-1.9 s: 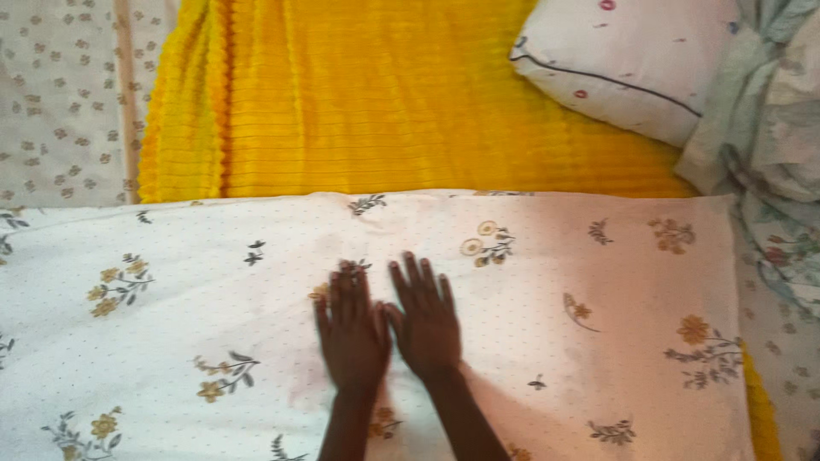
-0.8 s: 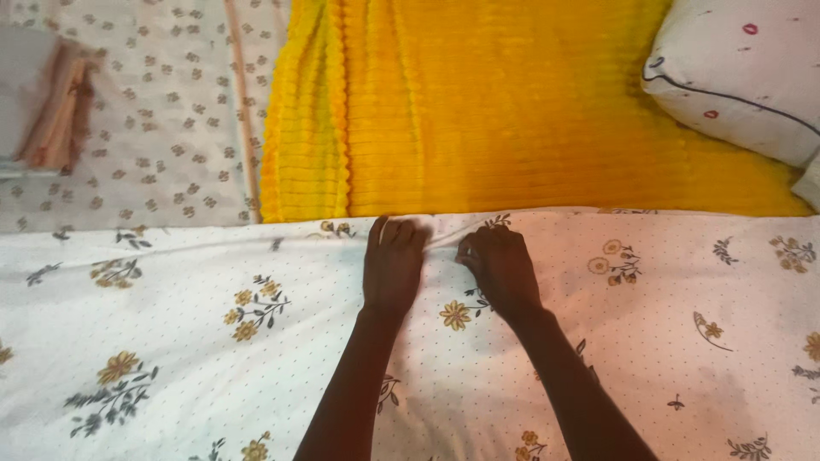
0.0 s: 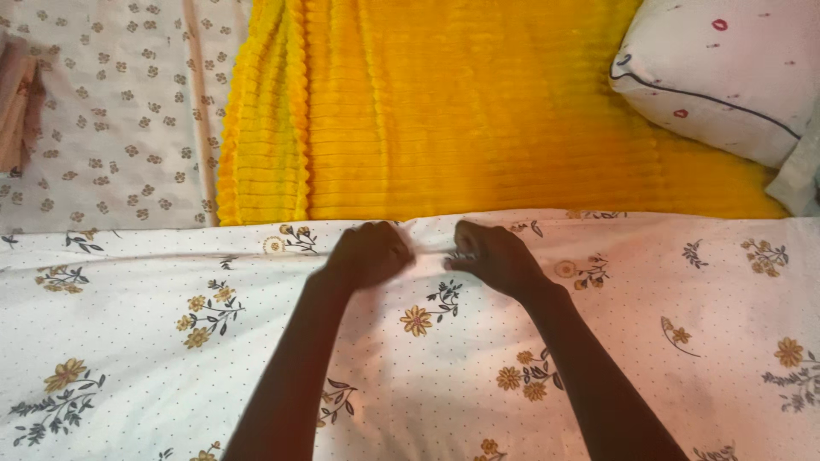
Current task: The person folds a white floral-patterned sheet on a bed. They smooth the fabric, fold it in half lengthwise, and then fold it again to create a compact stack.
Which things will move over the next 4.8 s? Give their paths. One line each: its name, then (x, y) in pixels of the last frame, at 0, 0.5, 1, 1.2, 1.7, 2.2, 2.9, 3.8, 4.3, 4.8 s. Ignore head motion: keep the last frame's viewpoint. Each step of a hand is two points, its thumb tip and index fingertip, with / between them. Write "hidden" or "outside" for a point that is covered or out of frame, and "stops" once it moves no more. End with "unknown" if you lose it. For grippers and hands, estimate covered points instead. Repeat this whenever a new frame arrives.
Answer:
white floral-patterned sheet: (337, 391) (342, 381) (343, 390) (344, 396) (346, 392) (343, 400) (343, 395) (342, 409) (338, 414) (335, 413)
left hand: (407, 254)/(397, 253) (396, 243)/(388, 237) (389, 240)/(397, 241) (407, 234)/(402, 235) (409, 251)/(402, 232) (417, 239)/(407, 235) (414, 232)/(406, 229) (403, 228)/(396, 225) (398, 232)/(388, 225) (320, 242)/(311, 239)
right hand: (444, 267)/(474, 256) (447, 254)/(450, 250) (444, 249)/(445, 242) (443, 232)/(448, 226) (444, 256)/(448, 240) (419, 312)/(442, 261) (394, 451)/(400, 400) (449, 239)/(455, 209) (506, 234)/(522, 217) (504, 238)/(528, 224)

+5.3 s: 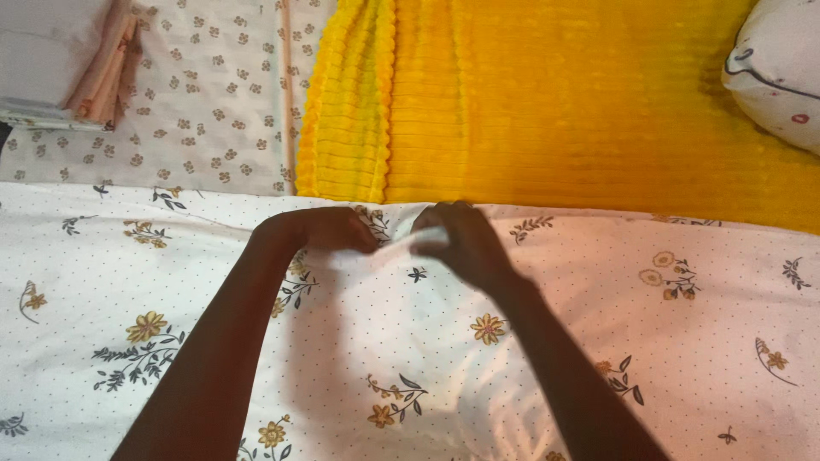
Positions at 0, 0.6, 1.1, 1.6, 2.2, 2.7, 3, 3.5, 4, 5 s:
white floral-patterned sheet: (405, 391) (419, 384) (426, 377) (427, 371) (443, 369) (426, 367) (425, 368) (438, 354) (442, 353) (444, 363)
left hand: (369, 250)/(366, 251) (401, 241)/(396, 242) (400, 227)/(385, 220) (353, 224)/(338, 224) (378, 209)/(371, 204) (328, 260)/(319, 265) (276, 251)/(243, 226) (281, 248)/(268, 239) (183, 234)/(170, 230) (209, 221)/(189, 189)
right hand: (416, 251)/(422, 232) (404, 267)/(407, 254) (407, 259)/(406, 251) (397, 270)/(401, 258) (393, 282)/(394, 261) (357, 297)/(363, 289) (356, 256)/(370, 259) (300, 223)/(313, 219) (310, 204)/(326, 203) (301, 202)/(317, 184)

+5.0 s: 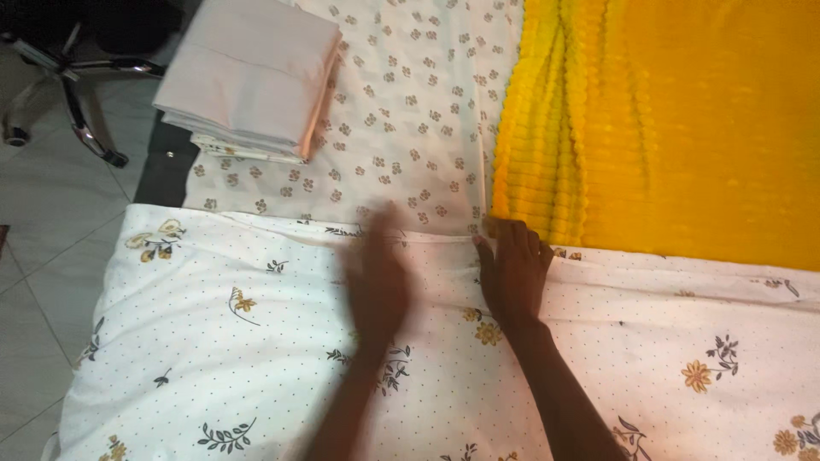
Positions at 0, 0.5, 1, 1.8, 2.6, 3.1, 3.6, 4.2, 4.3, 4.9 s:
white floral-patterned sheet: (625, 429) (615, 406) stops
left hand: (394, 255)/(381, 221) (469, 290)/(456, 248) (465, 292)/(454, 249) (462, 294)/(452, 251) (460, 292)/(446, 247) (462, 292)/(448, 248) (461, 292)/(448, 247) (465, 283)/(454, 242) (465, 284)/(454, 242) (482, 265)/(476, 242)
right hand: (478, 242)/(493, 225) (524, 296)/(536, 253) (523, 296)/(534, 255) (522, 296)/(532, 256) (516, 292)/(522, 253) (517, 294)/(525, 254) (516, 292)/(524, 253) (522, 288)/(529, 248) (522, 288)/(533, 248) (712, 298)/(721, 275)

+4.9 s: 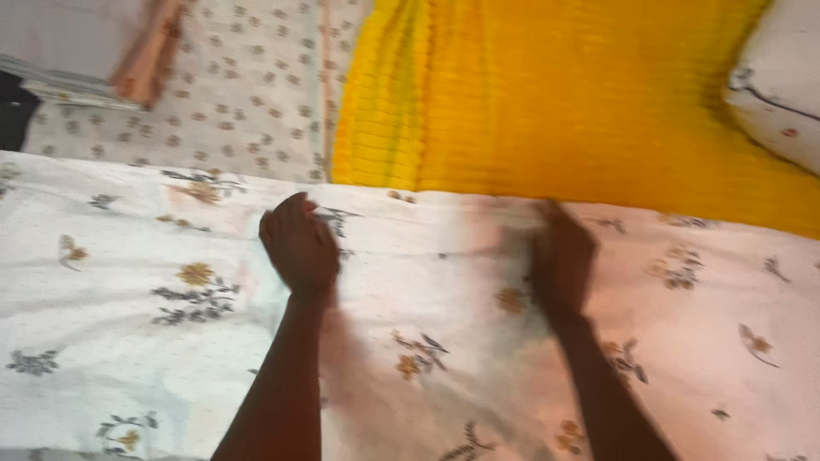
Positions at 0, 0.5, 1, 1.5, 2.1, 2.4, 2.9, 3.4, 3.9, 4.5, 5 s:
white floral-patterned sheet: (429, 348) (401, 335) (399, 339) (396, 346) (400, 342) (406, 338) (414, 339) (413, 337) (414, 341) (399, 347) (399, 347)
left hand: (314, 217)/(308, 197) (532, 229)/(515, 225) (546, 261)/(544, 243) (496, 237)/(484, 219) (484, 237)/(482, 203) (488, 241)/(491, 207) (489, 233)/(478, 196) (487, 208)/(461, 183) (528, 209)/(516, 210) (404, 216)/(387, 198) (408, 213)/(398, 195)
right hand: (535, 231)/(541, 208) (615, 260)/(620, 232) (619, 255)/(623, 234) (624, 257)/(641, 229) (629, 239)/(644, 220) (638, 243)/(652, 226) (659, 240)/(675, 235) (619, 225)/(629, 220) (517, 216)/(529, 204) (511, 219)/(519, 202) (518, 222)/(523, 205)

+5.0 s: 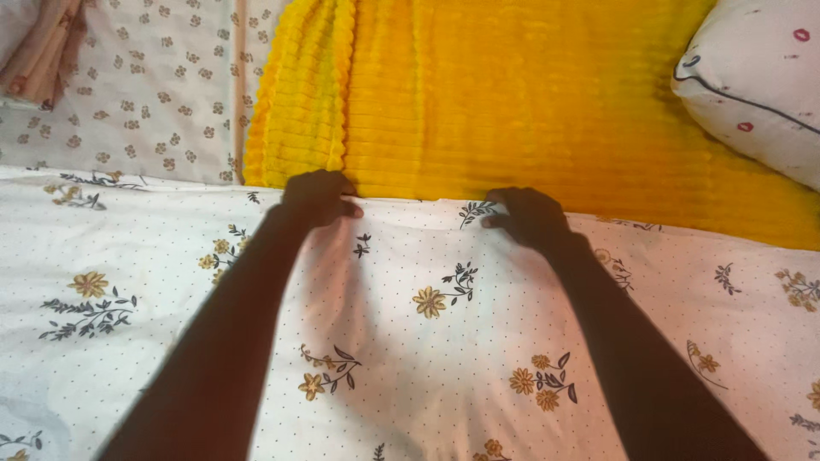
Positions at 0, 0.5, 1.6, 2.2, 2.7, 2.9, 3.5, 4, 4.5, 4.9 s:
white floral-patterned sheet: (338, 365) (363, 361) (363, 361) (363, 361) (363, 361) (363, 361) (353, 347) (358, 326) (343, 335) (343, 335)
left hand: (361, 217)/(351, 198) (470, 258)/(466, 217) (619, 290)/(619, 250) (650, 349)/(645, 304) (487, 377)/(476, 333) (431, 416)/(425, 368) (289, 371)/(305, 359) (319, 415)/(293, 424) (359, 362)/(345, 316) (369, 314)/(344, 275)
right hand: (478, 226)/(485, 206) (466, 267)/(479, 222) (802, 367)/outside (729, 372)/(776, 347) (488, 416)/(498, 372) outside/(441, 427) (472, 401)/(463, 384) (431, 447)/(449, 450) (374, 376)/(394, 323) (428, 319)/(460, 278)

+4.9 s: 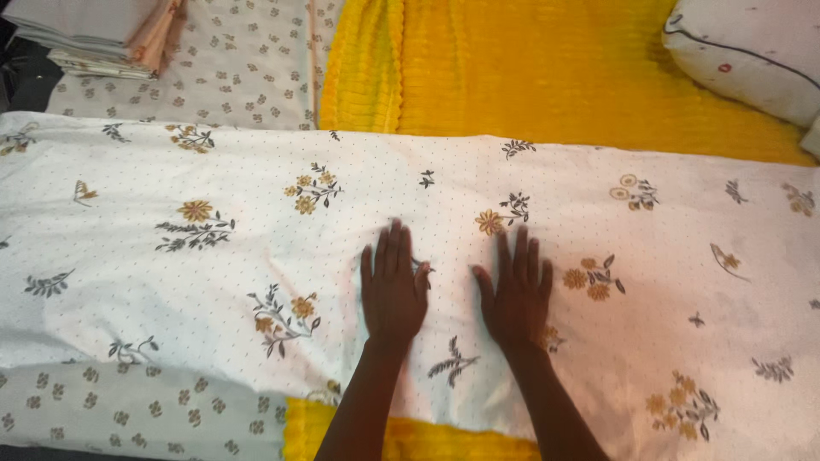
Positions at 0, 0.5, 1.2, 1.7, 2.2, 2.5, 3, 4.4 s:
white floral-patterned sheet: (415, 271) (415, 271) (405, 283) (410, 293) (411, 289) (408, 293) (410, 301) (358, 285)
left hand: (425, 264)/(403, 230) (441, 182)/(424, 140) (419, 192)/(424, 183) (429, 212)/(437, 190) (430, 195)/(430, 180) (421, 252)/(425, 212) (384, 318)/(390, 297) (284, 432)/(295, 403)
right hand: (477, 269)/(504, 231) (479, 182)/(494, 141) (486, 203)/(495, 195) (482, 215)/(492, 203) (444, 208)/(454, 172) (442, 227)/(447, 218) (445, 319)/(434, 279) (451, 409)/(447, 376)

